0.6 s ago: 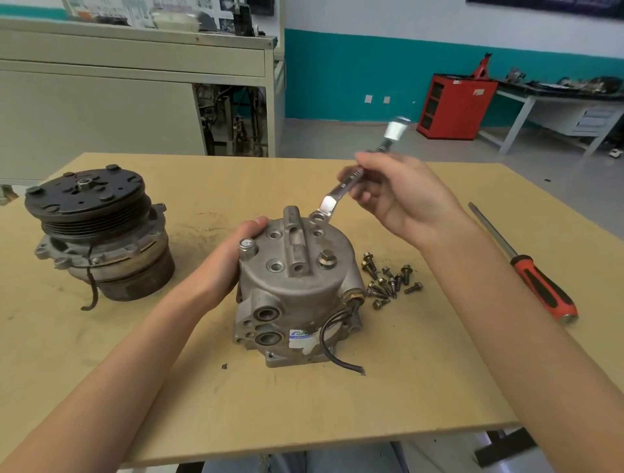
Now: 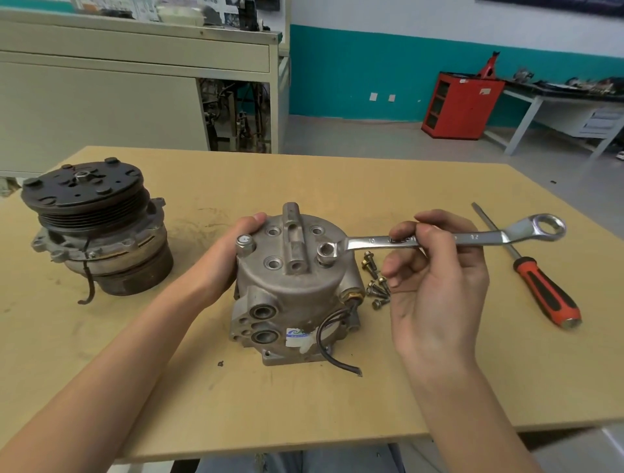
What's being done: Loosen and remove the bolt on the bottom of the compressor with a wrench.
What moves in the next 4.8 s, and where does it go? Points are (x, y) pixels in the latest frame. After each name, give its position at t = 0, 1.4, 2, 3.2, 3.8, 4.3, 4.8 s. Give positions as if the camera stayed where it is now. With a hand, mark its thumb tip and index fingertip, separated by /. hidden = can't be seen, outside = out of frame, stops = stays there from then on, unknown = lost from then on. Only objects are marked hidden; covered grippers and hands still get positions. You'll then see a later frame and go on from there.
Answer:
silver double-ended ring wrench: (441, 240) (318, 204) (260, 195) (382, 222) (427, 252) (366, 285) (352, 269)
silver compressor housing: (295, 287) (295, 287) (295, 287) (295, 287) (295, 287) (284, 269) (265, 247)
hex-head bolt: (328, 253) (332, 259) (331, 261) (339, 219) hidden hidden hidden
left hand: (267, 218)/(285, 242) (269, 216)/(290, 240) (268, 210)/(296, 225) (269, 217)/(290, 235) (228, 189)/(269, 185) (288, 295)/(249, 195) (258, 256)/(220, 173)
right hand: (412, 229)/(417, 223) (304, 195)/(298, 186) (244, 191)/(224, 193) (329, 218)/(326, 214) (381, 230)/(386, 230) (313, 258)/(313, 247) (340, 247)/(341, 261)

